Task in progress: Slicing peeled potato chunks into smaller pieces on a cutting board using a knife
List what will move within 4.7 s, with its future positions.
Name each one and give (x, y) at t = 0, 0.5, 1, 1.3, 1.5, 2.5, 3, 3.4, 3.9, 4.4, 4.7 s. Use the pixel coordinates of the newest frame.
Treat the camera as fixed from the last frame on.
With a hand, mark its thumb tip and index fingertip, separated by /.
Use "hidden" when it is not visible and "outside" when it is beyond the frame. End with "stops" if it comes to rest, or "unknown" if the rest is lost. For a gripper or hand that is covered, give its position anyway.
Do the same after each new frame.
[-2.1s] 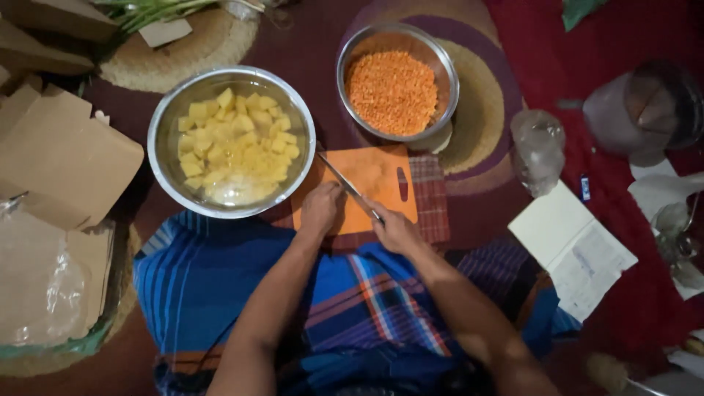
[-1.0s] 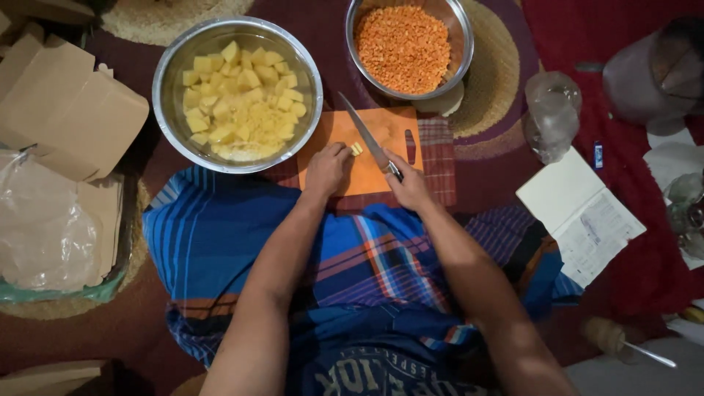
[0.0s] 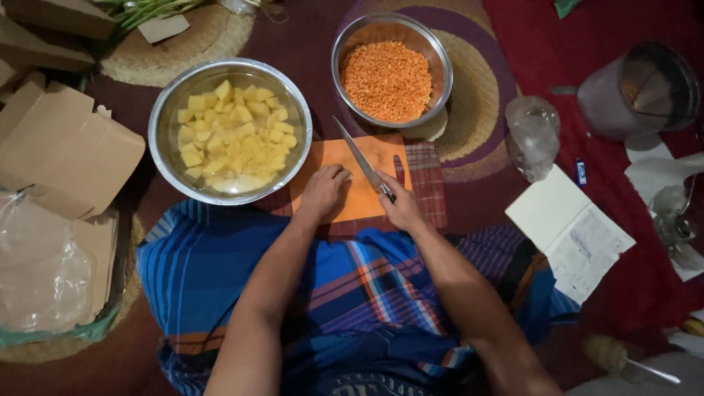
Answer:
kitchen knife with black handle: (367, 169) (367, 177) (358, 179) (357, 180) (358, 178) (358, 182) (356, 188) (355, 184) (364, 175) (367, 188) (366, 194)
right hand: (379, 197)/(374, 171) (380, 201)/(374, 180) (377, 210)/(367, 186) (375, 211)/(366, 187) (375, 210)/(366, 185) (374, 209)/(364, 186) (375, 213)/(365, 191) (374, 212)/(363, 190) (379, 200)/(373, 184) (379, 205)/(373, 189) (376, 209)/(371, 191)

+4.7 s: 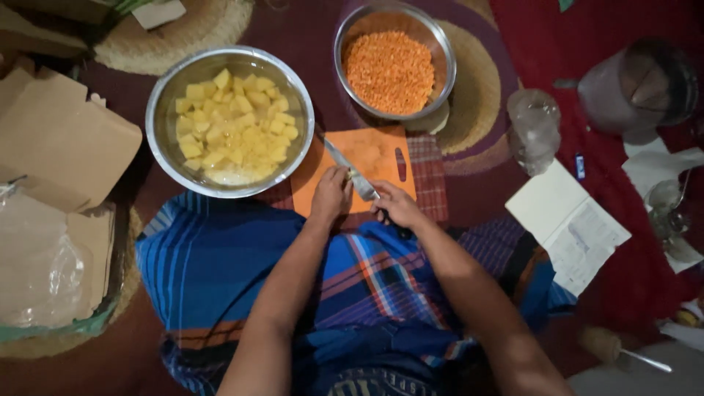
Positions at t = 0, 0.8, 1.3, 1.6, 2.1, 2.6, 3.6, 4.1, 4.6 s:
kitchen knife with black handle: (364, 186) (361, 187) (362, 189) (360, 188) (360, 185) (362, 177) (375, 158) stops
left hand: (353, 182)/(350, 167) (351, 177)/(349, 169) (351, 176)/(349, 170) (349, 178)/(345, 170) (354, 177)/(349, 169) (347, 170)/(342, 163) (351, 177)/(356, 170) (349, 184)/(352, 181) (279, 151)/(272, 135)
right hand: (374, 201)/(369, 184) (374, 205)/(365, 185) (373, 209)/(365, 188) (372, 209)/(364, 190) (370, 207)/(363, 189) (373, 202)/(369, 183) (385, 194)/(380, 173) stops

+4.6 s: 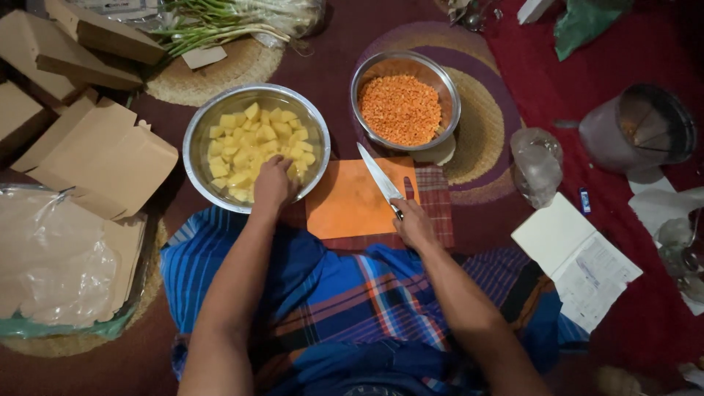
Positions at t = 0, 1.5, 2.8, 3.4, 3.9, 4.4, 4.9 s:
left hand: (298, 178)/(292, 164) (292, 179)/(288, 176) (290, 174)/(288, 171) (285, 172)/(283, 158) (289, 165)/(285, 158) (288, 164)/(280, 148) (292, 167)/(289, 163)

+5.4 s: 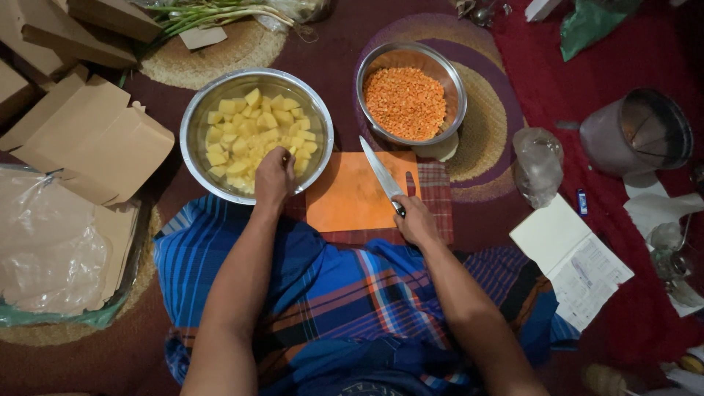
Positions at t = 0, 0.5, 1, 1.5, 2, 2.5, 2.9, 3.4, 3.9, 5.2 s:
kitchen knife with black handle: (388, 184) (389, 184) (388, 183) (388, 183) (390, 188) (390, 190) (385, 189) (381, 189) (378, 190) (381, 196)
left hand: (294, 158)/(290, 159) (293, 157)/(288, 156) (294, 153)/(287, 155) (281, 151)/(279, 147) (337, 177)/(341, 164) (370, 195)/(369, 190) (369, 199)/(368, 194) (366, 194)/(370, 193) stops

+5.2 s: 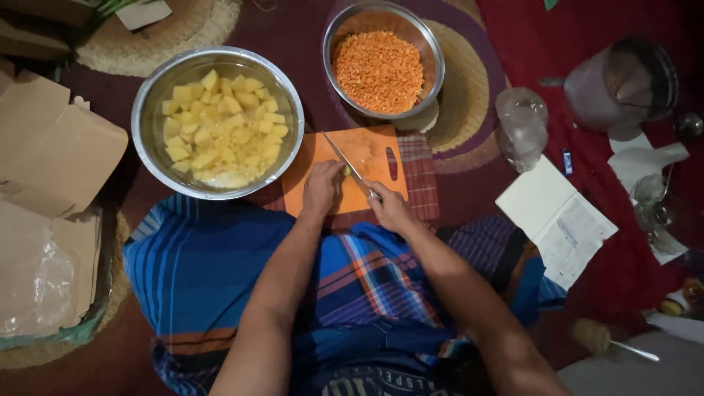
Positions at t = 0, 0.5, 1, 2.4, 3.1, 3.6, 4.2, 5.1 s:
kitchen knife with black handle: (357, 176) (357, 171) (354, 175) (351, 175) (352, 179) (353, 182) (352, 175) (370, 153)
left hand: (341, 174)/(346, 168) (343, 174)/(345, 168) (342, 173)/(346, 169) (342, 175)/(342, 172) (342, 174)/(339, 170) (341, 175)/(339, 170) (339, 173)/(337, 164) (344, 154)/(349, 154)
right hand: (369, 198)/(362, 182) (372, 195)/(365, 179) (368, 197)/(361, 181) (366, 197)/(358, 180) (367, 199)/(359, 184) (367, 201)/(358, 184) (367, 196)/(360, 178) (382, 184)/(376, 166)

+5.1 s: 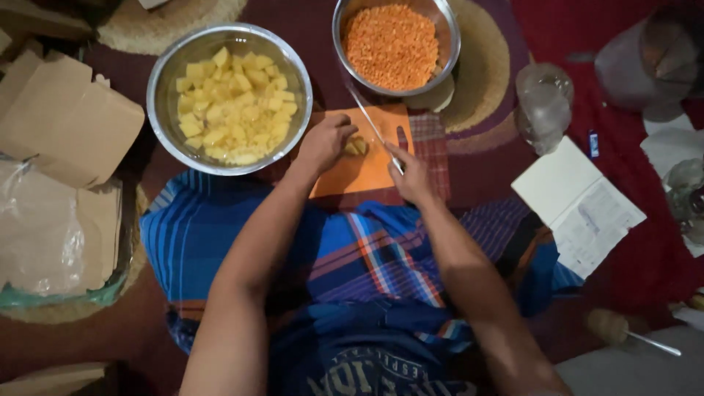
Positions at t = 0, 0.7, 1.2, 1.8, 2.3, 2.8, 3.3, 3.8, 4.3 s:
kitchen knife with black handle: (377, 133) (378, 150) (374, 156) (375, 157) (375, 159) (373, 161) (373, 160) (373, 157) (371, 154)
left hand: (352, 134)/(357, 134) (353, 148)/(359, 146) (350, 157)/(352, 143) (352, 156)/(355, 142) (354, 154)/(357, 146) (353, 157)/(357, 140) (354, 161)/(356, 141) (352, 159)/(348, 146) (352, 159)/(351, 153)
right hand: (389, 165)/(384, 146) (391, 172)/(382, 152) (384, 174)/(379, 159) stops

